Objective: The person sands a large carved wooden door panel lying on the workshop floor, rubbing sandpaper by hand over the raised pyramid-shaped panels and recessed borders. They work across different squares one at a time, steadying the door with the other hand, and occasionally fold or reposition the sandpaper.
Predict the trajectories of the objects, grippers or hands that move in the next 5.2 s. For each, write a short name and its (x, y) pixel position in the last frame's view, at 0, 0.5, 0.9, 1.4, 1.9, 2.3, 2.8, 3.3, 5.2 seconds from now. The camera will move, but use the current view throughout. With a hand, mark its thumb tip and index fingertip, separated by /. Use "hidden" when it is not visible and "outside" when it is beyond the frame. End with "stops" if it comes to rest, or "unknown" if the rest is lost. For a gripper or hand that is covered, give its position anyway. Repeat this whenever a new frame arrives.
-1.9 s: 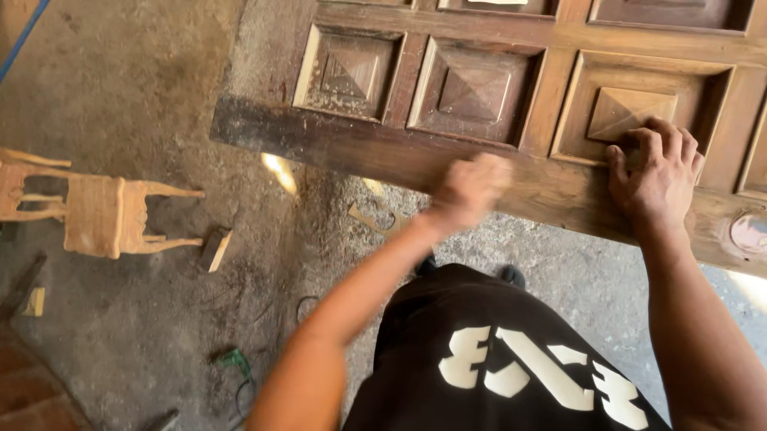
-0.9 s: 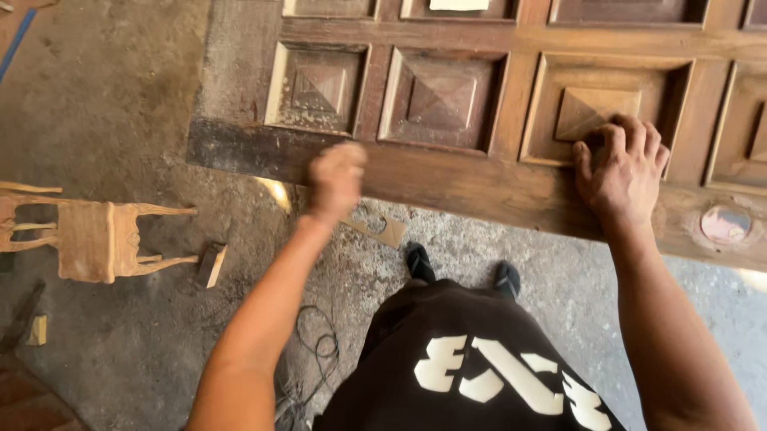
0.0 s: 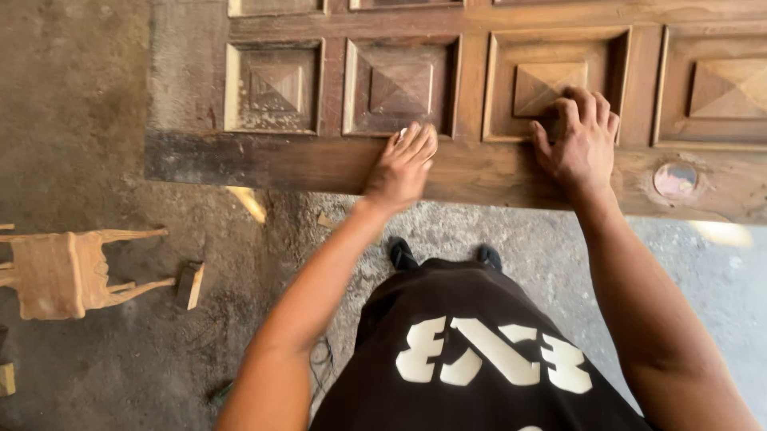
folded reddish-brown sandpaper piece: (405, 133) (374, 121) (406, 148) (463, 176) (318, 171) (438, 182) (469, 187) (453, 183) (424, 136)
left hand: (414, 155)/(422, 138) (400, 138)/(411, 129) (399, 160)/(408, 148) (439, 203)/(448, 187) (310, 172)/(321, 172) (400, 174)/(389, 165) (329, 80)/(300, 70) (330, 84)/(294, 69) (332, 288)/(329, 263)
right hand: (536, 126)/(557, 110) (531, 125)/(556, 107) (534, 127)/(554, 113) (542, 127)/(559, 116) (523, 129)/(542, 104) (451, 183)/(457, 174) (462, 201)/(449, 184) (442, 187)/(428, 177) (425, 149)/(418, 136)

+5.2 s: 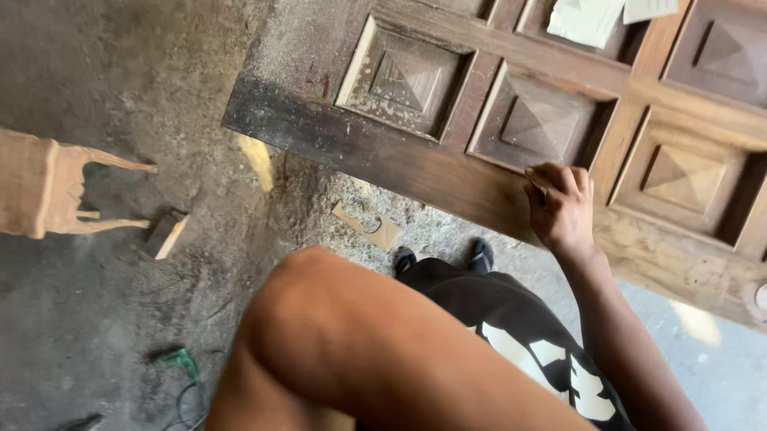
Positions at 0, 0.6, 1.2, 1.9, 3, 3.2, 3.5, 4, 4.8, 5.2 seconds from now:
folded reddish-brown sandpaper piece: (536, 180) (514, 173) (494, 168) (515, 180) (581, 188) (602, 130) (610, 123) (601, 134) (593, 94) (571, 85)
left hand: (637, 382)/(670, 362) (445, 107)/(419, 72) (449, 102)/(418, 72) (450, 100)/(419, 70) (446, 98)/(416, 68) (445, 97)/(416, 65) (446, 96)/(416, 64) (444, 99)/(415, 68) stops
right hand: (531, 192)/(530, 178) (518, 201)/(507, 169) (510, 185)/(495, 169) (507, 205)/(498, 176) (584, 184)/(578, 167) (597, 167)/(591, 156) (598, 152)/(595, 143) (600, 161)/(593, 141) (574, 105)/(568, 92) (552, 89)/(548, 80)

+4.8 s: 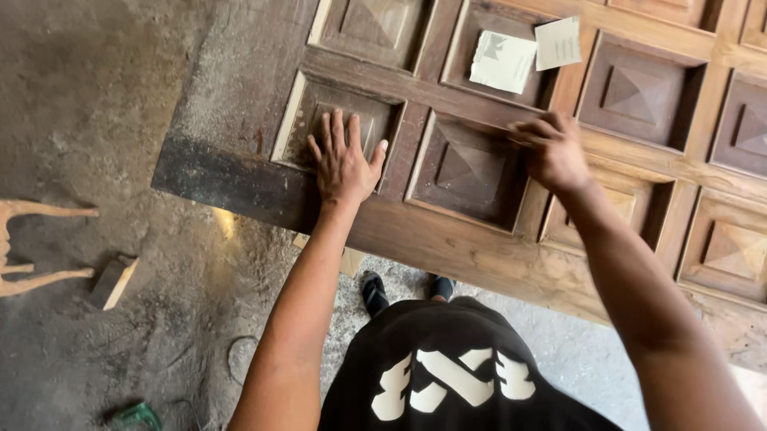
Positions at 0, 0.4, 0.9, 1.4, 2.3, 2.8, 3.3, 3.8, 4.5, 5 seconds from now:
folded reddish-brown sandpaper piece: (516, 132) (496, 125) (445, 113) (412, 163) (418, 159) (452, 130) (434, 190) (443, 138) (452, 123) (448, 178)
right hand: (502, 141)/(495, 130) (481, 129)/(476, 121) (453, 137)/(449, 119) (426, 174)/(412, 158) (422, 174)/(419, 155) (444, 162)/(441, 157) (433, 178)/(432, 172) (436, 161)/(442, 159) (441, 148)/(446, 140) (441, 167)/(444, 157)

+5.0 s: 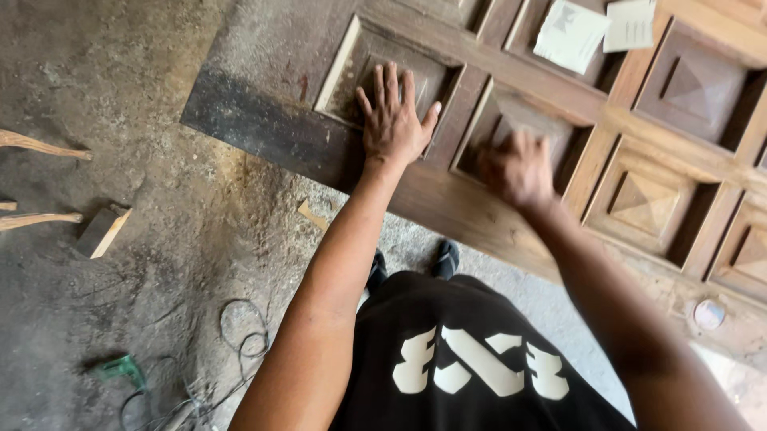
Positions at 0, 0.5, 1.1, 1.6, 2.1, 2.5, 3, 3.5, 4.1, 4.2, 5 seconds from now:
folded reddish-brown sandpaper piece: (485, 156) (487, 125) (492, 126) (526, 189) (479, 174) (474, 174) (466, 171) (483, 174) (513, 293) (524, 280) (518, 228)
left hand: (436, 107)/(405, 72) (436, 104)/(405, 70) (436, 106)/(405, 72) (435, 106)/(404, 73) (428, 104)/(402, 73) (430, 104)/(400, 71) (431, 102)/(401, 68) (433, 102)/(404, 68) (481, 278)/(485, 225) (510, 319)/(526, 256) (529, 226)/(544, 215)
right hand: (482, 143)/(484, 133) (479, 132)/(486, 121) (497, 161)/(493, 161) (511, 200)/(494, 177) (510, 211)/(498, 178) (498, 200)/(489, 184) (484, 196)/(476, 175) (479, 173)/(482, 172) (526, 290)/(527, 283) (550, 277)/(533, 268) (546, 217)/(529, 225)

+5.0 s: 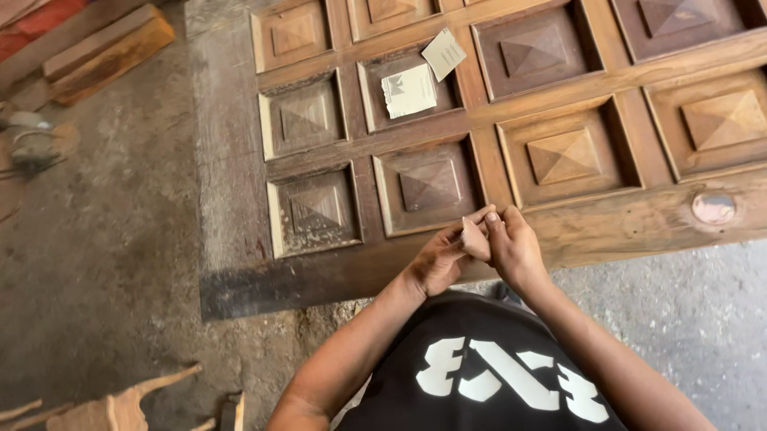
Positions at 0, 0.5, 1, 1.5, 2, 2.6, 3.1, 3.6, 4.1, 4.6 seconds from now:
folded reddish-brown sandpaper piece: (475, 239) (407, 172) (442, 164) (458, 158) (417, 165) (469, 151) (448, 154) (402, 161) (407, 147) (456, 155)
left hand: (469, 237)/(489, 215) (403, 184)/(401, 179) (435, 163)/(423, 162) (446, 152)/(441, 155) (436, 157)/(434, 156) (453, 149)/(445, 152) (446, 150)/(444, 152) (432, 150)/(426, 153) (425, 141)/(423, 143) (443, 147)/(436, 155)
right hand: (491, 217)/(489, 229) (536, 190)/(559, 181) (547, 196)/(579, 174) (550, 196)/(582, 169) (550, 196)/(584, 167) (552, 193)/(586, 165) stops

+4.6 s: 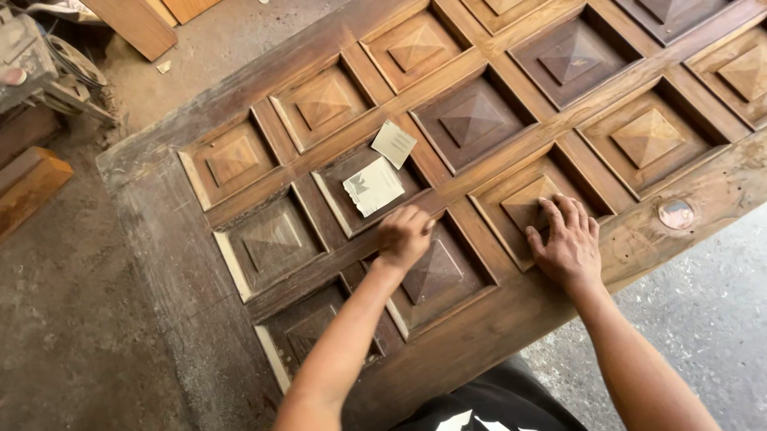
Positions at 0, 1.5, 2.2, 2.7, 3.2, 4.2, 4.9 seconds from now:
folded reddish-brown sandpaper piece: (428, 225) (363, 264) (334, 248) (390, 257) (397, 256) hidden hidden
left hand: (414, 222)/(409, 231) (384, 248)/(375, 251) (339, 250)/(338, 231) (406, 263)/(411, 247) (400, 261)/(403, 256) (420, 259)/(429, 249) (418, 252)/(423, 244)

